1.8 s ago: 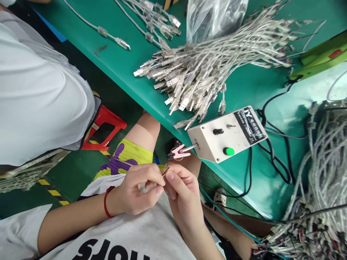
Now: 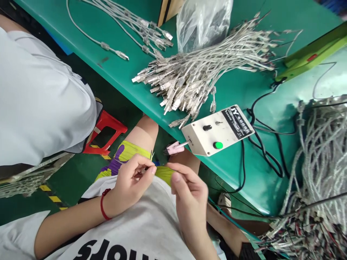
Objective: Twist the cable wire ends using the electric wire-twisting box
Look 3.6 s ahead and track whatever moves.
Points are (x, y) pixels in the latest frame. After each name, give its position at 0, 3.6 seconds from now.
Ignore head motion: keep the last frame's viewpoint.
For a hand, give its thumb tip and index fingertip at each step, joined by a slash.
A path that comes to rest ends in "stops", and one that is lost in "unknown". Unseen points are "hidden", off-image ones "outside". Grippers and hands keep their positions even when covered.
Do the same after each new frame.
right hand: (177, 172)/(173, 168) outside

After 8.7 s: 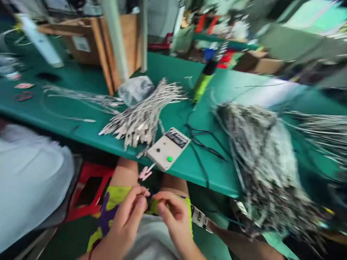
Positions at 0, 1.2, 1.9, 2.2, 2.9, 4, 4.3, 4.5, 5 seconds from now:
grey cable with stripped wire ends: (147, 194) (129, 197) (129, 197) (131, 198) (129, 197) (136, 201) (136, 202) (136, 202) (132, 207)
left hand: (141, 198)/(144, 198) (133, 190)/(132, 201) (135, 195)/(132, 197) (139, 197)/(133, 200) (130, 195)/(131, 200) (138, 199)/(135, 206) (138, 201)/(136, 208) (136, 201)/(136, 205) (138, 207)/(137, 211)
right hand: (153, 201)/(148, 200) (132, 191)/(134, 195) (133, 190)/(134, 190) (133, 190)/(135, 192) (134, 192)/(136, 192) (140, 201)/(136, 204) (139, 206)/(136, 208) (139, 203)/(136, 206) (141, 195)/(139, 193)

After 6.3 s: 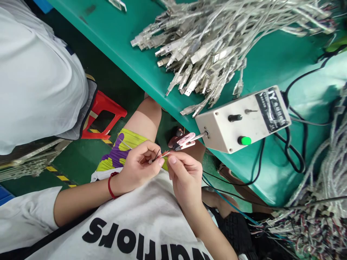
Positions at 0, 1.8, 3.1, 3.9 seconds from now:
grey cable with stripped wire ends: (156, 158) (160, 152) (165, 167) (155, 155)
left hand: (167, 158)/(159, 159) (170, 150)/(160, 156) (173, 169)/(167, 168) (165, 155)/(158, 157)
right hand: (171, 153)/(165, 157) (242, 155)/(240, 137) (176, 161)/(173, 165) (197, 137)/(183, 135)

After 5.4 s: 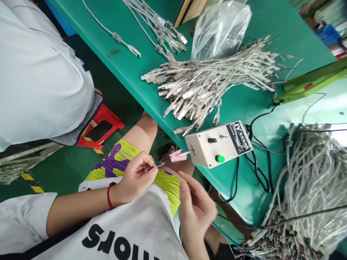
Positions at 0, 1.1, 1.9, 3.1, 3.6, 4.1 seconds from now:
grey cable with stripped wire ends: (152, 168) (151, 174) (152, 163) (153, 166) (150, 169) (158, 185)
left hand: (158, 167)/(152, 170) (157, 175)/(155, 175) (159, 161)/(158, 162) (160, 165)/(156, 167) (153, 169)/(147, 171) (163, 185)/(158, 187)
right hand: (180, 181)/(181, 174) (192, 153)/(173, 149) (189, 149)/(175, 146) (215, 170)/(217, 154) (197, 166)/(204, 156) (165, 179)/(163, 180)

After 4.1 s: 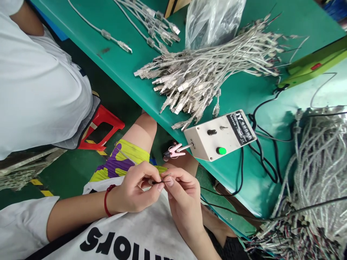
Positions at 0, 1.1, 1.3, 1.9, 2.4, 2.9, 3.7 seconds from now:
grey cable with stripped wire ends: (157, 183) (151, 162) (151, 161) (152, 161) (153, 162) (154, 173) (169, 193)
left hand: (163, 182)/(158, 184) (159, 162)/(154, 163) (160, 160)/(154, 161) (161, 159)/(155, 161) (159, 161)/(155, 162) (157, 174)/(156, 176) (163, 209)/(168, 213)
right hand: (164, 175)/(163, 177) (184, 147)/(171, 142) (186, 145)/(171, 141) (190, 153)/(166, 151) (216, 160)/(217, 146) (164, 172)/(159, 170) (172, 192)/(165, 192)

